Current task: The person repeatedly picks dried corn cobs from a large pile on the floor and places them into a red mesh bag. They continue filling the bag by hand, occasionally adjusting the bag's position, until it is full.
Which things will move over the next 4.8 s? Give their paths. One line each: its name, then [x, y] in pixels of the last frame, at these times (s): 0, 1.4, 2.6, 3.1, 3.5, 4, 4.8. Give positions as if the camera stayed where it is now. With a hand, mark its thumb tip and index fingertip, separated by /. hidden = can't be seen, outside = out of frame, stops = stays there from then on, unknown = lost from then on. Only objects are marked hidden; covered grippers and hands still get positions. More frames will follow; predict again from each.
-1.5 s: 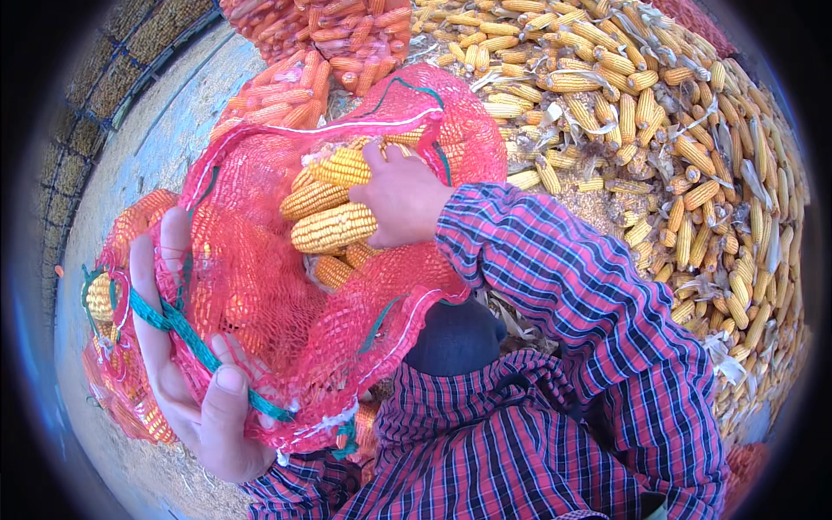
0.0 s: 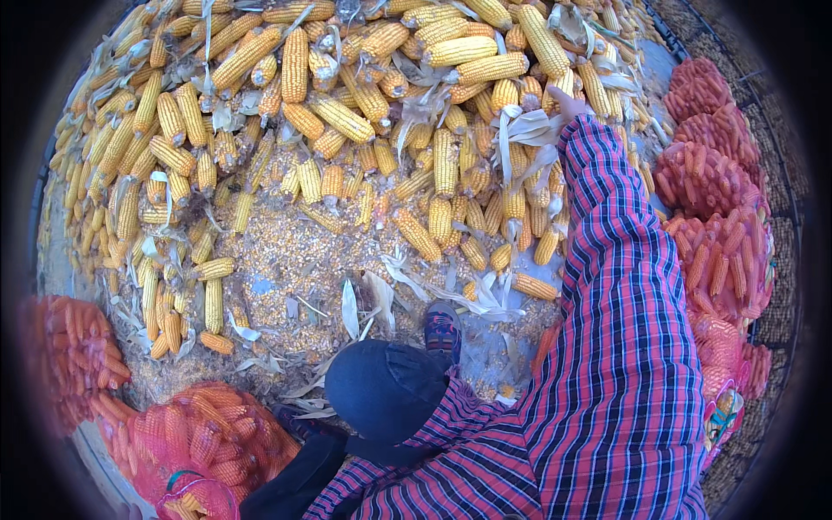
red mesh bag with green drawstring: [202, 448] [206, 487] [171, 455] stops
yellow corn cob with husk: [559, 94] outside hidden hidden hidden hidden hidden
yellow cob and short orange cob: hidden hidden [376, 242] [376, 242] [373, 244] [384, 267] [329, 311]
pair of corn cobs with husk strip: hidden hidden [453, 283] [455, 291] [458, 294] [449, 272] [419, 332]
left hand: [146, 507]/[130, 494] outside [334, 308]/[323, 289] [369, 268]/[352, 265] [382, 246]/[371, 250] [396, 285]/[384, 272] [333, 317]/[328, 303]
right hand: [541, 85]/[568, 94] outside [452, 281]/[462, 271] [451, 283]/[477, 297] [453, 287]/[486, 296] [434, 286]/[458, 258] [400, 347]/[406, 325]

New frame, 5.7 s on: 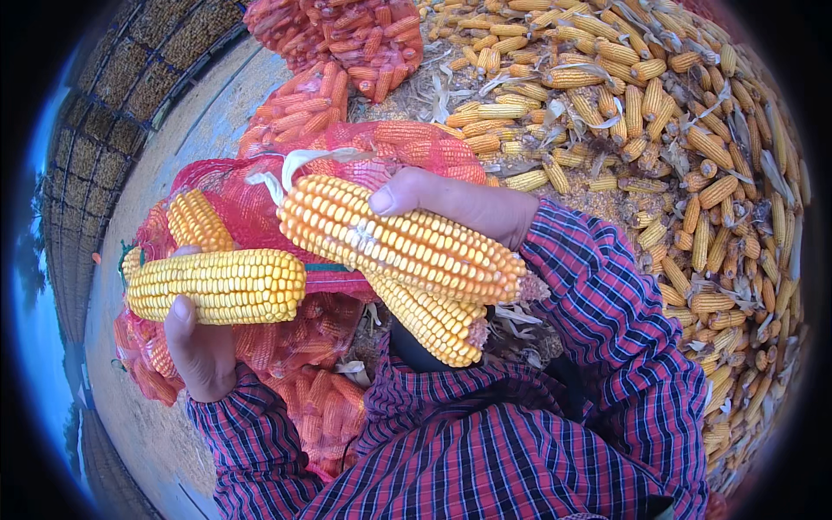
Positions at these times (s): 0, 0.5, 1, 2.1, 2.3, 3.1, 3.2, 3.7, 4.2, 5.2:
red mesh bag with green drawstring: [266, 201] [266, 201] [360, 216] [377, 178] [393, 169] [385, 174] [387, 179] stops
yellow cob and short orange cob: [212, 273] [229, 290] [331, 157] [353, 195] [368, 186] [337, 193] [337, 193] hidden hidden hidden
pair of corn cobs with husk strip: [410, 257] [343, 175] [372, 212] hidden hidden hidden hidden hidden hidden hidden
pair of small corn cobs: hidden hidden hidden hidden hidden hidden hidden hidden [628, 307] [605, 321]
left hand: [173, 298]/[183, 246] [189, 315]/[216, 260] [271, 154]/[318, 137] [378, 214]/[344, 180] [384, 227]/[369, 174] [292, 185]/[258, 137] [288, 167]/[255, 129] [475, 162]/[457, 164] [611, 289]/[606, 286] [588, 331]/[594, 318]
right hand: [375, 160]/[340, 207] [320, 133]/[319, 157] [355, 193]/[344, 156] [468, 103]/[449, 113] [493, 48]/[464, 49] [489, 39]/[472, 51] [476, 64]/[467, 77] [628, 179]/[615, 168] [619, 373]/[621, 370] [602, 346]/[614, 347]

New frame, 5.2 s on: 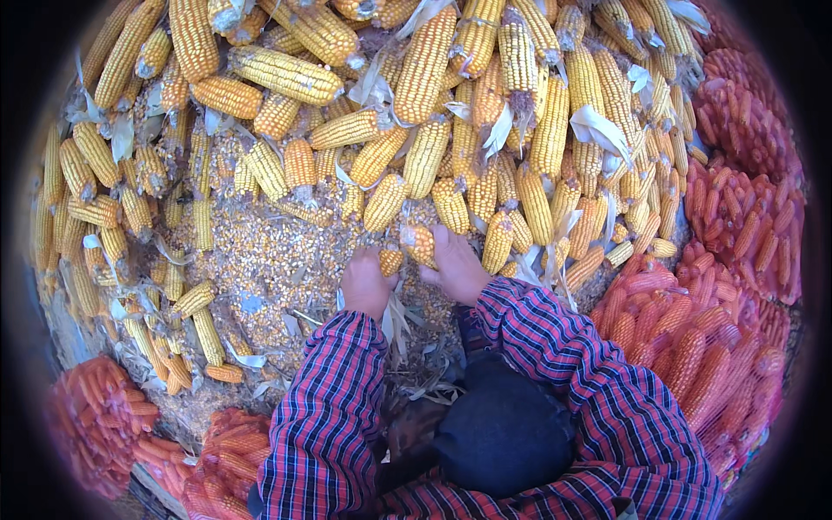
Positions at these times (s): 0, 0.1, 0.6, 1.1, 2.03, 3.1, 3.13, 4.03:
red mesh bag with green drawstring: [227, 468] [227, 468] [227, 468] [227, 468] [227, 468] [241, 493] [245, 490] [192, 455]
pair of small corn cobs: [387, 261] [393, 239] [385, 192] [357, 253] outside hidden hidden hidden
pair of orange-yellow corn cobs: [420, 244] [451, 230] [427, 217] [428, 257] outside outside outside hidden
left hand: [396, 275]/[382, 256] [400, 261]/[387, 238] [409, 237]/[399, 206] [401, 274]/[368, 248] outside outside outside [415, 167]/[397, 140]
right hand: [424, 264]/[435, 236] [435, 256]/[453, 233] [411, 237]/[430, 214] [446, 262]/[407, 248] outside outside outside [513, 98]/[537, 96]

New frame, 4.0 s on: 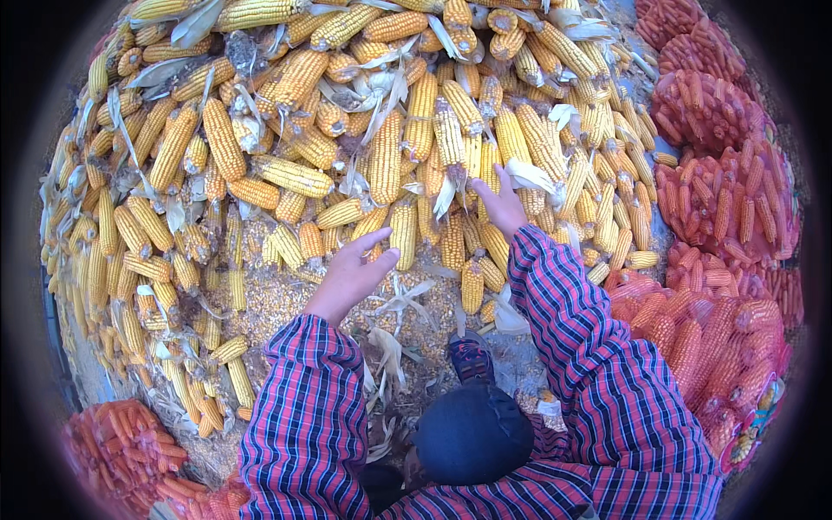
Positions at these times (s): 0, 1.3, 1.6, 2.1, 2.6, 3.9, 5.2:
red mesh bag with green drawstring: [214, 504] [214, 504] [214, 504] [214, 504] [214, 504] [214, 504] [253, 501]
bunch of cobs, one dark-tipped: [449, 136] [450, 179] [454, 201] [463, 259] [393, 350] outside outside
bunch of yellow cobs with husks: [490, 169] [486, 210] [482, 235] [471, 235] [390, 216] outside hidden
left hand: [396, 252]/[386, 234] [469, 201]/[429, 178] [468, 226]/[425, 188] [463, 301]/[438, 223] [426, 448]/[307, 342] outside outside
right hand: [473, 181]/[498, 171] [469, 199]/[488, 172] [479, 218]/[472, 209] [486, 263]/[478, 253] [436, 286]/[420, 249] outside outside

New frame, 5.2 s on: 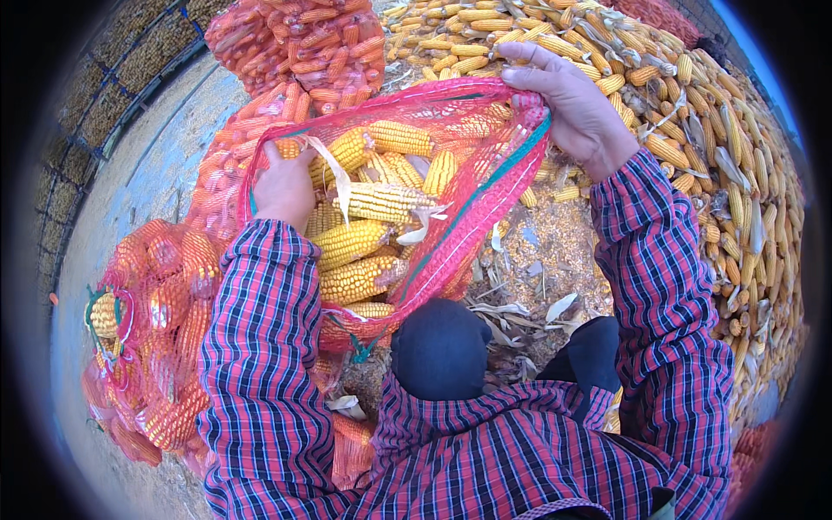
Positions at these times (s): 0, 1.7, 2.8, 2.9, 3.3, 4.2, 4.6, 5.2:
red mesh bag with green drawstring: [390, 208] [348, 219] [348, 219] [348, 219] [348, 219] [348, 219] [348, 219] [298, 266]
pair of golden corn cobs: hidden hidden [634, 323] [632, 321] [635, 308] [329, 248] [344, 150] hidden
pair of yellow cobs with broad white husk: hidden hidden [649, 360] [650, 365] [649, 337] [566, 102] [440, 65] [332, 249]
left hand: [301, 189]/[311, 154] [611, 152]/[586, 106] [621, 337]/[625, 311] [621, 335]/[621, 313] [638, 326]/[623, 309] [351, 285]/[329, 225] [345, 187]/[306, 161] [388, 426]/[412, 400]
right hand: [509, 76]/[495, 54] [633, 206]/[617, 175] [636, 359]/[658, 378] [646, 364]/[647, 371] [650, 359]/[632, 340] [659, 131]/[530, 47] [462, 96]/[348, 26] [412, 286]/[303, 188]

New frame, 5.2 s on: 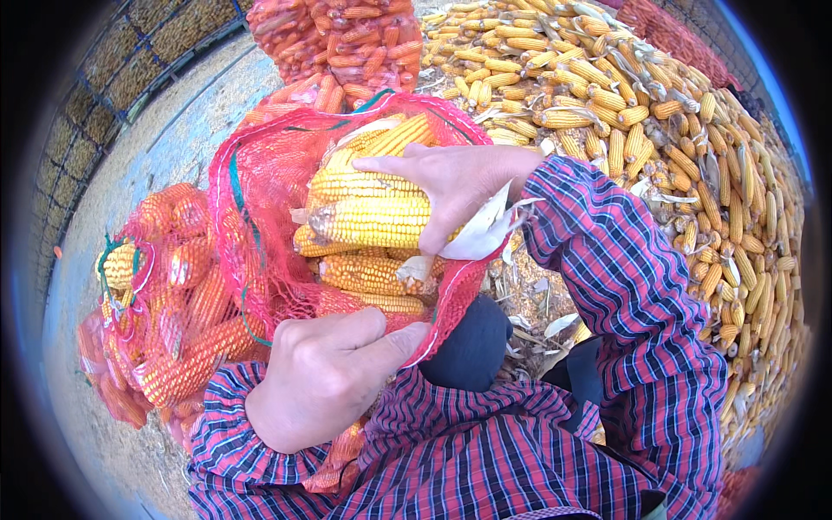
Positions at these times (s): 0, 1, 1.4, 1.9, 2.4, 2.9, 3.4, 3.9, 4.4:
red mesh bag with green drawstring: [331, 234] [371, 230] [359, 252] [354, 198] [432, 176] stops
pair of yellow cobs with broad white husk: [370, 208] [386, 236] [418, 247] hidden hidden hidden hidden hidden hidden
handful of corn cobs, one red-tipped: hidden hidden hidden hidden [636, 414] [636, 414] [624, 414] [607, 422] [619, 412]
left hand: [390, 352]/[414, 327] [346, 312]/[351, 261] [271, 189]/[270, 198] [188, 116]/[202, 123] [588, 68]/[572, 57] [627, 328]/[622, 316] [623, 387]/[634, 369] [616, 381]/[635, 361] [642, 376]/[638, 365]
right hand: [427, 252]/[351, 165] [401, 261]/[380, 222] [491, 205]/[519, 153] [515, 120]/[503, 107] [652, 298]/[649, 277] [614, 414]/[633, 425] [627, 405]/[629, 411] [613, 419]/[603, 414] [627, 411]/[618, 406]

